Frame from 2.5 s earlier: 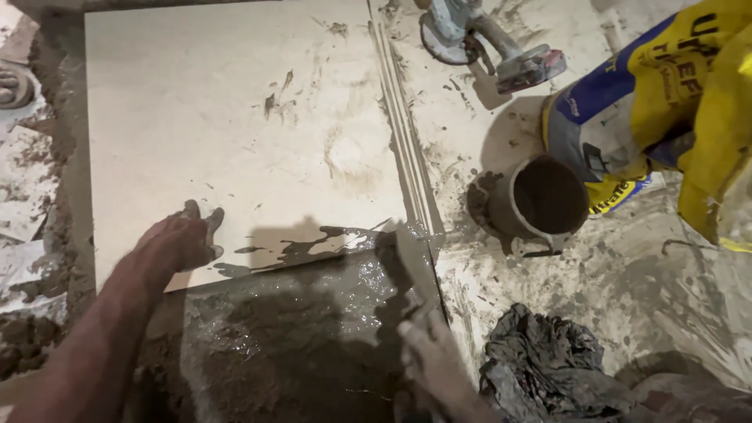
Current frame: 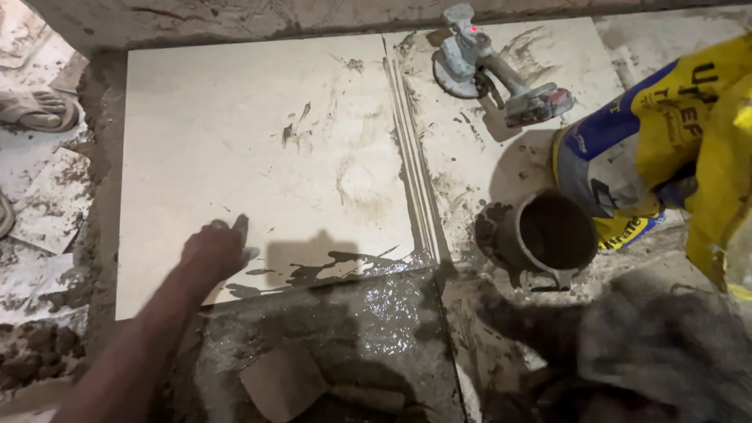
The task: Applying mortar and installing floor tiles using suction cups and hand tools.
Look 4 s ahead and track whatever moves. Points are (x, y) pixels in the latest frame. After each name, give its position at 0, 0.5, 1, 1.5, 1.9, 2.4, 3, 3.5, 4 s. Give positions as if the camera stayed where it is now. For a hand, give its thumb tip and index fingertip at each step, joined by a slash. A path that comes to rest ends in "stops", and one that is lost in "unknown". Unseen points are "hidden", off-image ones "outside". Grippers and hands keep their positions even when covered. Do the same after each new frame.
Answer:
dark dirty cloth rag: hidden (436, 97) (402, 113) (413, 165) (420, 207) (445, 266) (534, 363) (527, 343) (527, 343)
left hand: (256, 253)/(243, 218) (306, 212)/(286, 153) (301, 208)/(291, 155) (304, 214)/(291, 157) (435, 305)/(433, 279) (495, 377)/(491, 353) (472, 408)/(460, 376) (362, 250)/(344, 203) (271, 251)/(259, 196)

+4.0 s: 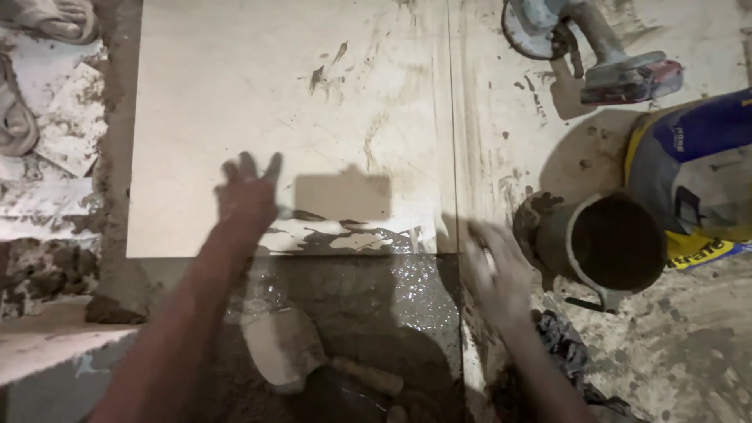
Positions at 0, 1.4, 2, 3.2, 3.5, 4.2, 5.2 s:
left hand: (291, 215)/(284, 153) (141, 116)/(179, 63) (123, 121)/(155, 65) (160, 173)/(167, 132) (168, 189)/(172, 140) (197, 203)/(203, 159) (251, 211)/(269, 175)
right hand: (474, 245)/(475, 227) (399, 271)/(382, 227) (341, 264)/(306, 229) (380, 253)/(381, 235) (446, 197)/(446, 175) (349, 387)/(353, 364) outside/(367, 417)

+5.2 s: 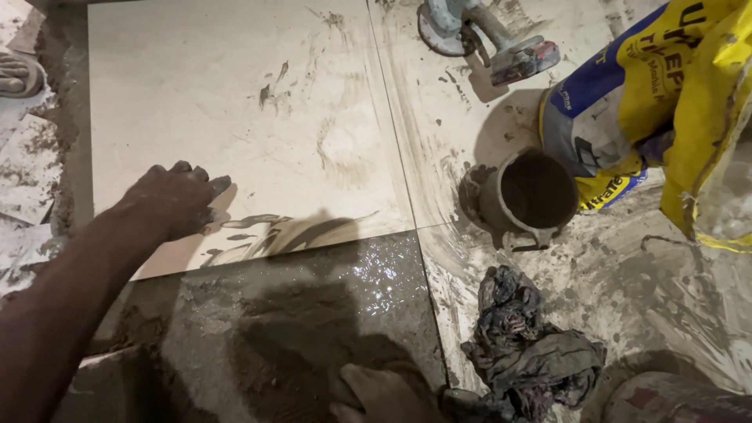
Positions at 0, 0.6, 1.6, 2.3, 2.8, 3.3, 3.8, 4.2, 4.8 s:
steel trowel with wooden handle: hidden (314, 356) (335, 353) (358, 313) (352, 313) (349, 320) (346, 328) (353, 301) (331, 362)
left hand: (212, 216)/(225, 182) (210, 206)/(225, 174) (209, 217)/(200, 196) (189, 217)/(209, 179) (187, 208)/(196, 163) (183, 206)/(181, 167) (190, 214)/(198, 171) (180, 208)/(188, 161) (184, 206)/(193, 165)
right hand: (339, 414)/(352, 387) (349, 327)/(353, 308) (364, 295)/(351, 294) (381, 284)/(379, 275) (382, 278)/(385, 275) (376, 283)/(382, 280) (377, 287)/(367, 286) (392, 291)/(391, 288) (347, 301)/(344, 299)

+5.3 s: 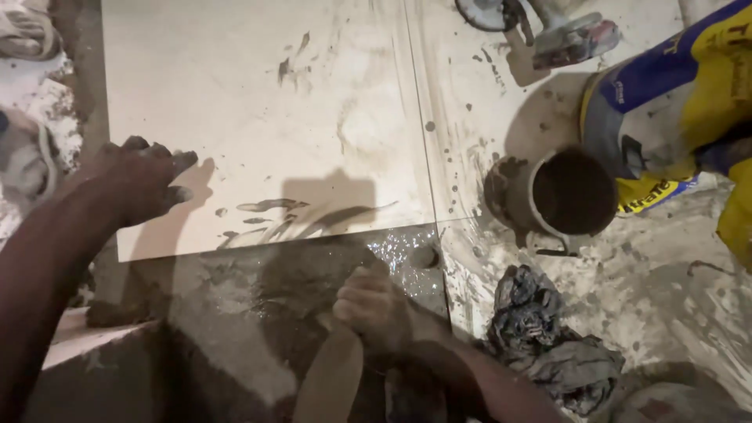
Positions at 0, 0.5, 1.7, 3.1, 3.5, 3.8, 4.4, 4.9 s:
steel trowel with wooden handle: (334, 370) (352, 352) (336, 356) (385, 346) (490, 311) (516, 309) (504, 272) (495, 261)
left hand: (184, 194)/(191, 155) (185, 195)/(195, 152) (186, 194)/(187, 153) (280, 203)/(280, 167) (443, 214)/(432, 158) (418, 205)/(435, 162) (408, 219)/(432, 197) (268, 230)/(250, 178)
right hand: (371, 300)/(373, 293) (367, 269)/(365, 260) (350, 296)/(348, 300) (400, 304)/(396, 291) (455, 342)/(448, 332) (472, 346)/(476, 351) (482, 344)/(492, 322) (483, 346)/(484, 321)

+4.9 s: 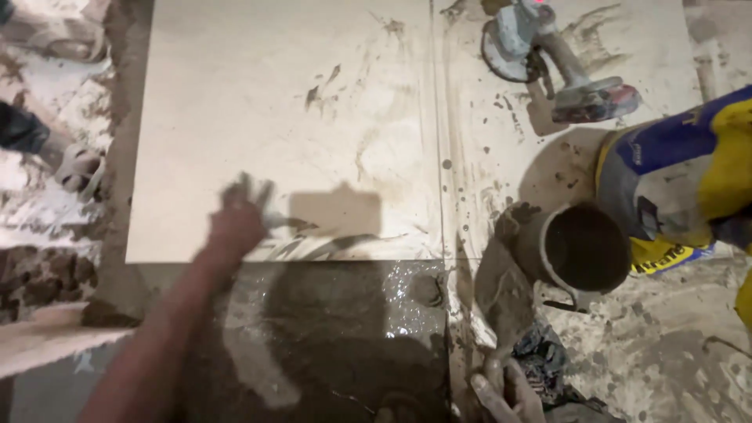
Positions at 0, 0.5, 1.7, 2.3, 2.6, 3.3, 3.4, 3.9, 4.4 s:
steel trowel with wooden handle: (503, 296) (424, 296) (434, 290) (402, 279) (453, 289) (415, 304) (383, 321) (461, 336) (446, 340)
left hand: (280, 237)/(269, 183) (207, 192)/(204, 193) (177, 214)/(201, 188) (194, 213)/(206, 199) (198, 217)/(207, 204) (198, 221)/(200, 212) (198, 222)/(198, 213) (203, 225)/(199, 219) (202, 229)/(200, 219)
right hand: (481, 382)/(485, 356) (449, 388)/(457, 345) (472, 375)/(472, 331) (444, 355)/(438, 311) (496, 376)/(502, 344) (434, 388)/(448, 361) (410, 413)/(420, 375) (430, 412)/(428, 407) (424, 406)/(421, 409)

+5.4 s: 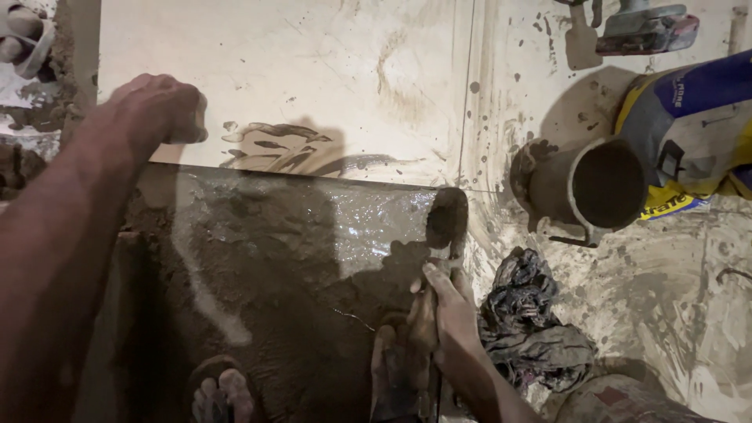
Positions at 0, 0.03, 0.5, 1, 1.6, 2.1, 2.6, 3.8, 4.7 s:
steel trowel with wooden handle: (445, 226) (445, 226) (443, 227) (442, 223) (367, 259) (357, 262) (351, 248) (383, 246) (431, 218)
left hand: (200, 137)/(194, 132) (200, 138)/(193, 133) (197, 137)/(183, 138) (199, 139)/(185, 136) (198, 140)/(187, 143) (198, 134)/(195, 131) (204, 134)/(193, 137) (202, 138)/(192, 139) (227, 145)/(186, 142)
right hand: (432, 269)/(428, 270) (433, 270)/(427, 269) (436, 268)/(425, 270) (434, 267)/(424, 263) (378, 340)/(391, 332) (381, 331)/(377, 304) (403, 317)/(386, 345) (398, 308)/(401, 311) (463, 289)/(466, 243)

